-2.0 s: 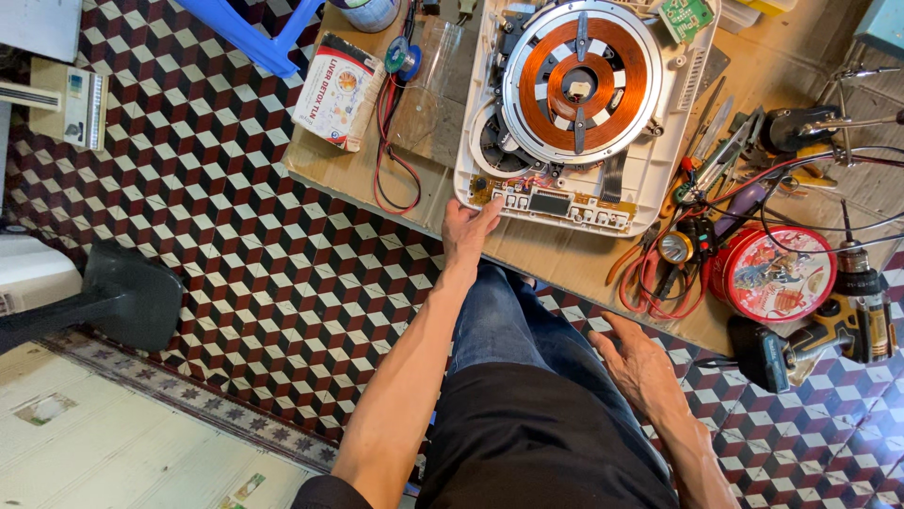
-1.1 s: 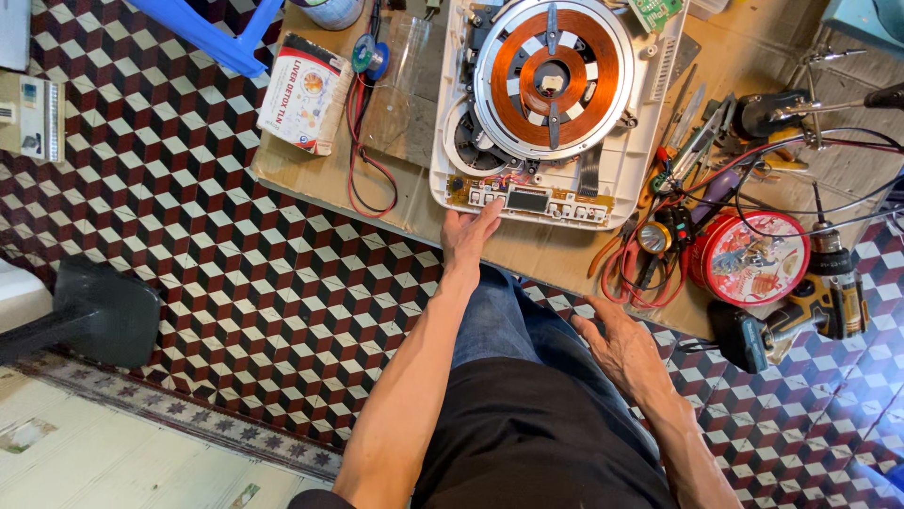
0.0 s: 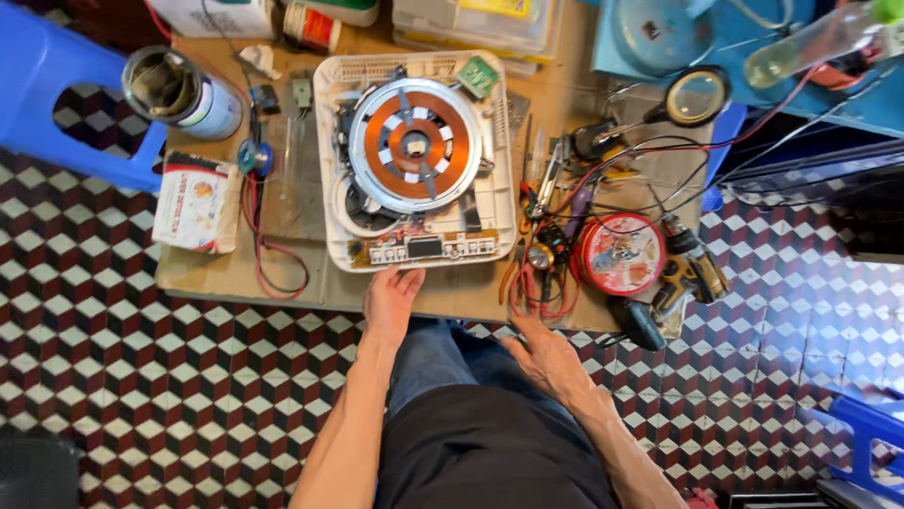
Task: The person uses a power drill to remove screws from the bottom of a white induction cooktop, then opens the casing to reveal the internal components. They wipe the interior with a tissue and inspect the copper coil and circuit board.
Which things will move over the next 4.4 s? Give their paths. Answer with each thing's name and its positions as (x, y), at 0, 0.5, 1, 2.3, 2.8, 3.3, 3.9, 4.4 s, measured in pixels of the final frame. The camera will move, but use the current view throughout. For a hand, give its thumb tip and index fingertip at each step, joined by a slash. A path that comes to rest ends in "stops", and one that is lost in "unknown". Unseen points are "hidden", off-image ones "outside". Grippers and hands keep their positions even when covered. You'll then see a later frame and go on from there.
left hand: (395, 267)/(399, 257) (414, 281)/(420, 273) (467, 246)/(513, 241) outside outside outside outside (141, 13)/outside
right hand: (506, 340)/(512, 315) (567, 320)/(564, 313) (507, 306)/(502, 271) (302, 132)/(322, 130) (326, 103)/(345, 104) (378, 143)/(393, 147) outside (203, 62)/(243, 25)

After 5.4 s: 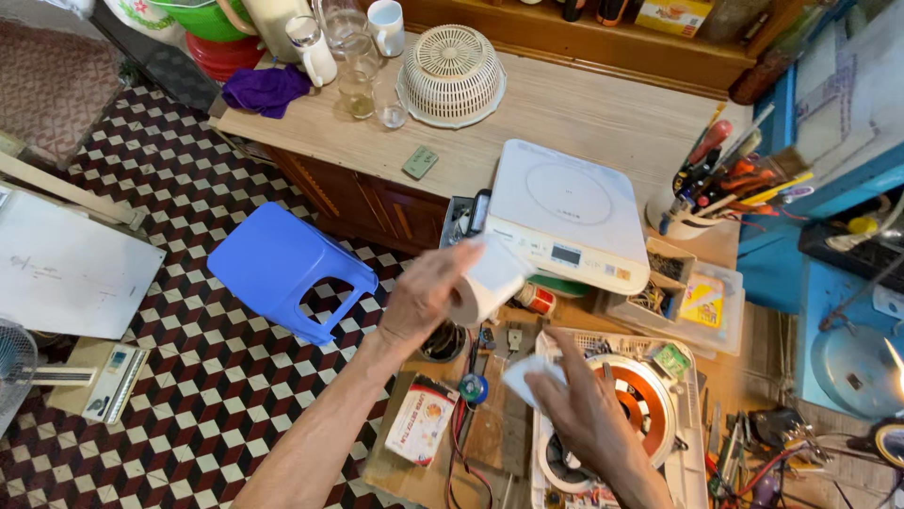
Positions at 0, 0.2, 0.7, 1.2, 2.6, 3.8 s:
white toilet paper roll: (487, 280) (431, 171) (506, 117) (568, 139) hidden hidden
piece of white tissue: (531, 379) (538, 432) (564, 465) (653, 469) (743, 391) outside
left hand: (450, 264)/(468, 229) (413, 179)/(407, 139) (502, 109)/(476, 74) (658, 484)/(647, 438) outside outside
right hand: (536, 383)/(547, 339) (537, 418)/(547, 397) (569, 442)/(564, 439) (666, 452)/(648, 438) (743, 392)/(746, 393) outside

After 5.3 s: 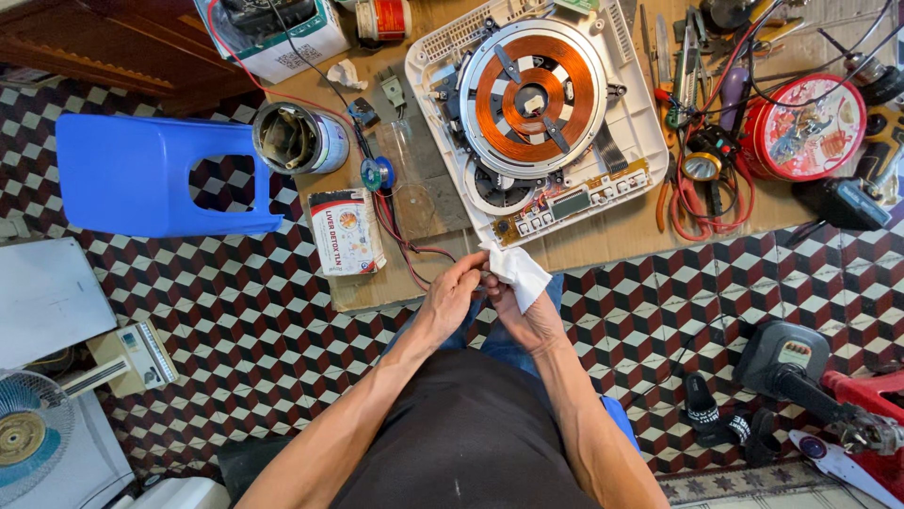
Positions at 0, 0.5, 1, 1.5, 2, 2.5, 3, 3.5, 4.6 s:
piece of white tissue: (517, 273) (504, 282) (498, 261) (493, 244) (452, 176) (437, 145) (475, 227) (487, 210) (516, 221)
left hand: (474, 273)/(487, 256) (495, 270)/(495, 260) (476, 247)/(473, 245) (469, 229)/(466, 224) (440, 146)/(439, 142) (426, 111)/(425, 109) (468, 211)/(460, 206) (474, 195)/(454, 195) (504, 237)/(501, 193)
right hand: (510, 262)/(497, 257) (509, 288)/(500, 283) (603, 263)/(600, 263) (604, 194)/(588, 197) (608, 182)/(594, 185) (607, 175)/(592, 179) (608, 190)/(592, 193) (610, 194)/(595, 201) (537, 210)/(534, 210)

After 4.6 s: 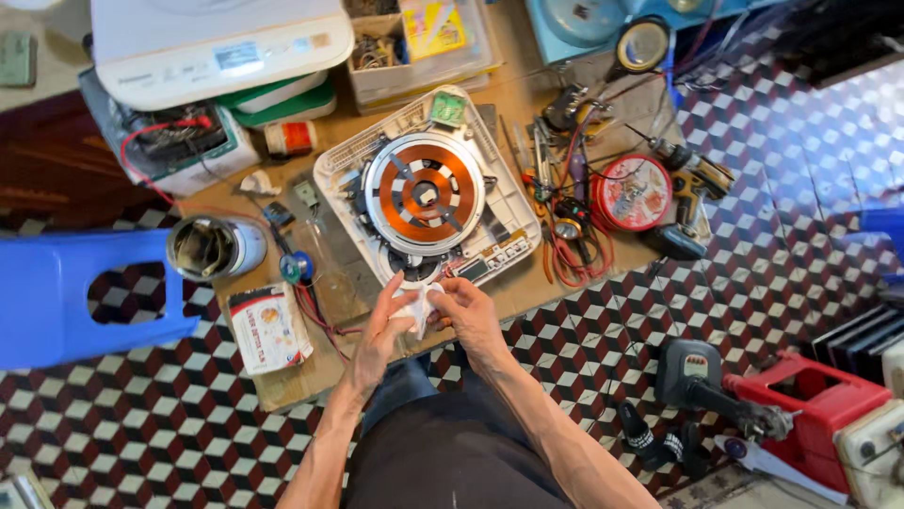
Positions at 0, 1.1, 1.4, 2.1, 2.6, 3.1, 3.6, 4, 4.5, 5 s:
piece of white tissue: (418, 307) (392, 301) (420, 294) (442, 302) (441, 306) (482, 277) (470, 324) (479, 329) (493, 361) (438, 376)
metal forceps with ring handles: hidden hidden hidden hidden (616, 108) (567, 221) (465, 308) (454, 342) hidden hidden
left hand: (409, 322)/(404, 283) (372, 283)/(372, 293) (403, 273)/(399, 285) (423, 281)/(416, 289) (422, 287)/(414, 294) (471, 261)/(468, 251) (474, 312)/(465, 289) (470, 335)/(470, 324) (500, 370)/(501, 368) (412, 350)/(435, 339)
right hand: (434, 296)/(433, 295) (576, 185)/(573, 181) (590, 178)/(588, 174) (568, 151)/(572, 150) (628, 112)/(634, 112) (570, 203)/(553, 206) (489, 281)/(486, 287) (481, 325)/(478, 322) (526, 295)/(528, 302) (468, 343)/(468, 322)

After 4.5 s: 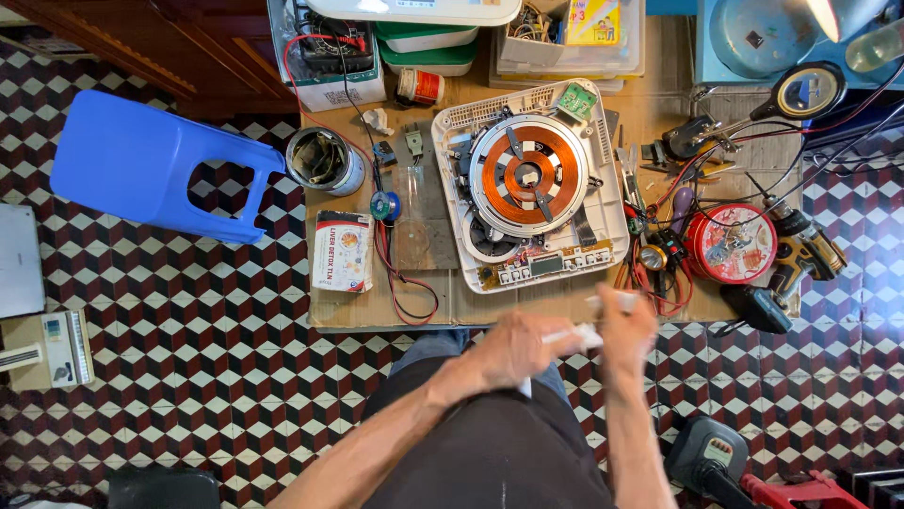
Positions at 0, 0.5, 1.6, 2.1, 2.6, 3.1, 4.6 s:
piece of white tissue: (572, 339) (505, 342) (515, 371) (425, 337) stops
left hand: (580, 348)/(577, 349) (491, 310)/(512, 307) (522, 336)/(527, 337) (423, 313)/(432, 319) (428, 309)/(436, 317) stops
right hand: (606, 295)/(605, 303) (542, 320)/(544, 303) (537, 310)/(518, 298) (512, 259)/(528, 238) (520, 251)/(518, 247) (512, 254)/(520, 237) (498, 262)/(517, 239)

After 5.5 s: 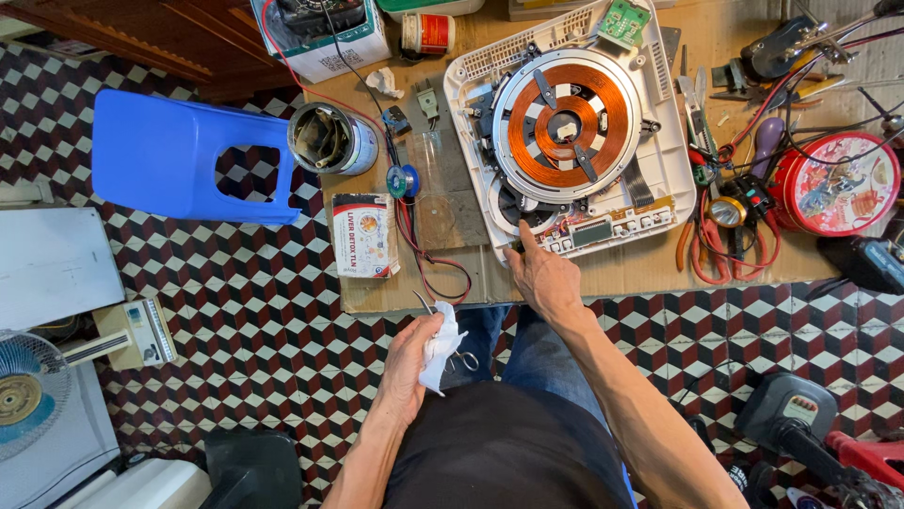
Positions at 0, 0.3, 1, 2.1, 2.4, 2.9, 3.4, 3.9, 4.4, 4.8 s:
piece of white tissue: (441, 346) (439, 345) (437, 345) (435, 349) (433, 347) (433, 343) (449, 330) (451, 337) stops
metal forceps with ring handles: (444, 336) (442, 336) (439, 335) (436, 337) (433, 337) (434, 335) (458, 314) (454, 322) (450, 328) (449, 328)
left hand: (435, 318)/(446, 325) (435, 319)/(447, 324) (432, 319)/(444, 323) (426, 321)/(440, 323) (425, 319)/(441, 322) (426, 318)/(440, 320) (439, 302)/(454, 303) (439, 307)/(453, 308) (435, 310)/(451, 312) (434, 310)/(450, 314)
right hand: (506, 252)/(526, 222) (503, 252)/(521, 221) (509, 249)/(537, 220) (533, 216)/(534, 220) (538, 218)/(533, 223) (500, 238)/(505, 223) (487, 327)/(471, 334) (514, 266)/(521, 235) (509, 267)/(518, 230) (514, 266)/(528, 230)

